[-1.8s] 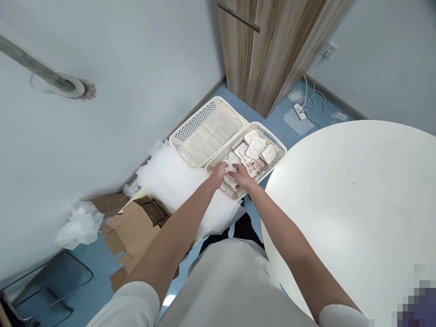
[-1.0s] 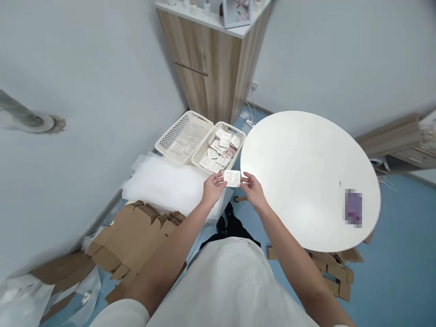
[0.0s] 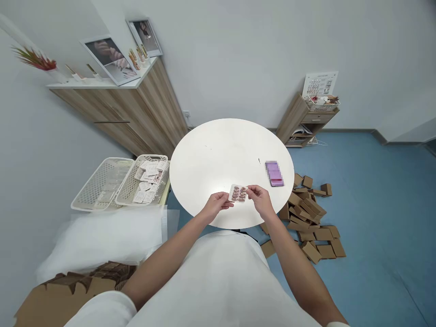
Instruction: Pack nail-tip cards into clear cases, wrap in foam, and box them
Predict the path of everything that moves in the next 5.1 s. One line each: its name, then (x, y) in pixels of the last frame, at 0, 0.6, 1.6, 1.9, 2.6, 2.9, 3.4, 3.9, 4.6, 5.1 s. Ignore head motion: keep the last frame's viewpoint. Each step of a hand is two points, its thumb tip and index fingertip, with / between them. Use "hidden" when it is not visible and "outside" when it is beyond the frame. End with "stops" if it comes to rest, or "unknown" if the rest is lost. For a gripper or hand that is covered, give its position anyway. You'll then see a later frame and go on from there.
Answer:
white card of pink-brown nail tips: (238, 193) (245, 196) (243, 193) (241, 193) (202, 189) (187, 188) (184, 188) (182, 185) (181, 181) (181, 179)
left hand: (230, 194)/(232, 199) (240, 194)/(242, 196) (241, 201)/(237, 185) (238, 201)/(235, 184) (198, 197)/(196, 186) (183, 195)/(181, 185) (180, 194)/(180, 185) (178, 194)/(178, 184) (178, 191)/(177, 180) (178, 195)/(177, 184)
right hand: (247, 190)/(246, 190) (253, 189)/(249, 187) (251, 189)/(249, 191) (247, 188)/(246, 190) (207, 194)/(206, 180) (190, 193)/(191, 182) (188, 192)/(190, 180) (181, 192)/(190, 181) (181, 187)/(188, 178) (187, 187)/(190, 182)

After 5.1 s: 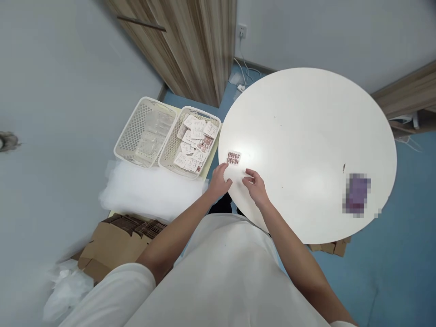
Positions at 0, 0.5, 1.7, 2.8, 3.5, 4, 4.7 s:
clear hinged plastic case: hidden hidden hidden (167, 127) (143, 163) (169, 222) (279, 244)
left hand: (228, 180)/(229, 165) (241, 215)/(239, 200) (158, 205)/(158, 196) (163, 128)/(162, 125) (139, 169)/(136, 166) (164, 233)/(162, 218) (275, 242)/(268, 223)
right hand: (244, 179)/(245, 170) (256, 215)/(252, 204) (181, 193)/(182, 183) (169, 125)/(171, 125) (145, 158)/(143, 149) (175, 222)/(178, 204) (293, 246)/(289, 228)

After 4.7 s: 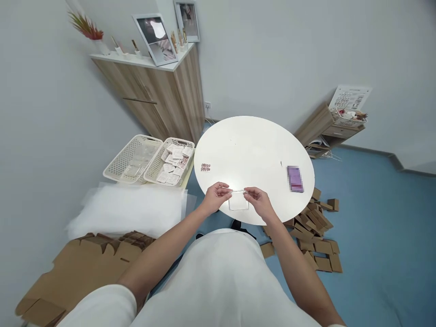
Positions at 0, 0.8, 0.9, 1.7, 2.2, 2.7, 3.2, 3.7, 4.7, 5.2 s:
clear hinged plastic case: (238, 200) (266, 189) (265, 189) (260, 184) (260, 182) (266, 183) (270, 185) (271, 184) (261, 185) (256, 185)
left hand: (233, 195)/(228, 189) (260, 193)/(255, 189) (258, 189)/(254, 187) (255, 198)/(252, 176) (256, 192)/(254, 175) (264, 195)/(260, 176) (269, 196)/(263, 178) (270, 195)/(263, 178) (261, 196)/(252, 183) (253, 195)/(247, 186)
right hand: (245, 195)/(243, 190) (275, 191)/(274, 191) (273, 193)/(272, 191) (268, 180)/(265, 180) (264, 194)/(262, 180) (271, 194)/(269, 183) (274, 196)/(271, 185) (273, 192)/(272, 182) (270, 181)/(263, 181) (261, 192)/(260, 185)

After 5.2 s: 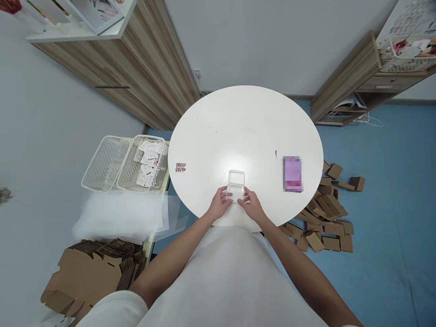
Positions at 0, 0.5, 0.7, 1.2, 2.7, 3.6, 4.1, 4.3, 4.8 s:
white card of pink-brown nail tips: (181, 167) (181, 167) (181, 167) (181, 167) (182, 168) (215, 185) (238, 189) stops
left hand: (232, 201)/(227, 188) (232, 199)/(228, 186) (231, 200)/(230, 188) (230, 200)/(230, 185) (178, 175)/(179, 163) (209, 191)/(213, 176) (231, 195)/(235, 181) stops
right hand: (240, 200)/(244, 187) (240, 197)/(244, 186) (241, 199)/(245, 188) (242, 197)/(245, 187) (188, 174)/(191, 163) (221, 193)/(223, 178) (242, 197)/(245, 183) stops

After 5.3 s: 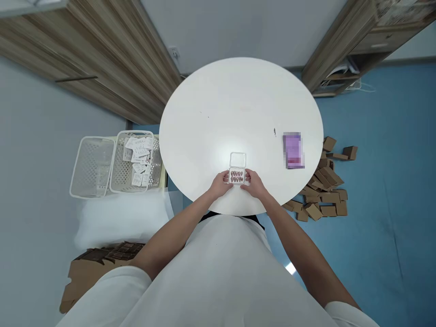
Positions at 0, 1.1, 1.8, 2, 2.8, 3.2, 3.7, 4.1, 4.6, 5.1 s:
white card of pink-brown nail tips: (237, 176) (211, 207) (205, 204) (207, 200) (226, 190) (219, 189) (194, 176) (175, 161) (173, 151) (173, 151)
clear hinged plastic case: (237, 174) (211, 204) (205, 204) (206, 201) (225, 190) (219, 188) (193, 176) (174, 161) (172, 151) (173, 151)
left hand: (233, 185)/(232, 173) (199, 208)/(203, 197) (191, 197)/(200, 195) (193, 200)/(202, 197) (218, 198)/(220, 189) (214, 198)/(214, 193) (188, 185)/(187, 173) (174, 169)/(171, 160) (172, 160)/(169, 151) (173, 161)/(167, 151)
right hand: (242, 186)/(244, 170) (223, 195)/(227, 186) (217, 201)/(219, 195) (221, 199)/(221, 193) (236, 196)/(239, 185) (229, 193)/(232, 182) (200, 180)/(207, 174) (178, 167)/(185, 158) (174, 159)/(181, 148) (174, 161)/(184, 148)

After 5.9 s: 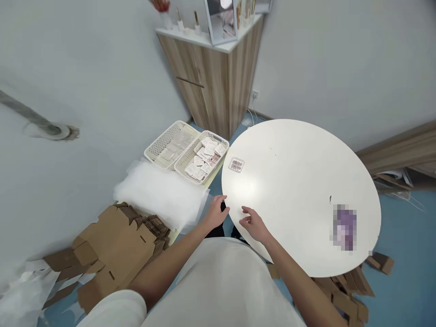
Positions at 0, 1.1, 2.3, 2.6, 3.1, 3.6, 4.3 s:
white foam sheet: (162, 193) (162, 193) (162, 193) (153, 193) (162, 201) (209, 212) (274, 204)
left hand: (229, 207)/(228, 197) (175, 236)/(178, 221) (175, 202)/(172, 197) (168, 203)/(161, 198) (159, 208)/(161, 203) (199, 209)/(193, 188) (262, 208)/(254, 185)
right hand: (242, 220)/(242, 207) (189, 233)/(191, 222) (177, 188)/(176, 182) (171, 187)/(162, 182) (179, 201)/(172, 194) (227, 244)/(230, 226) (296, 249)/(297, 234)

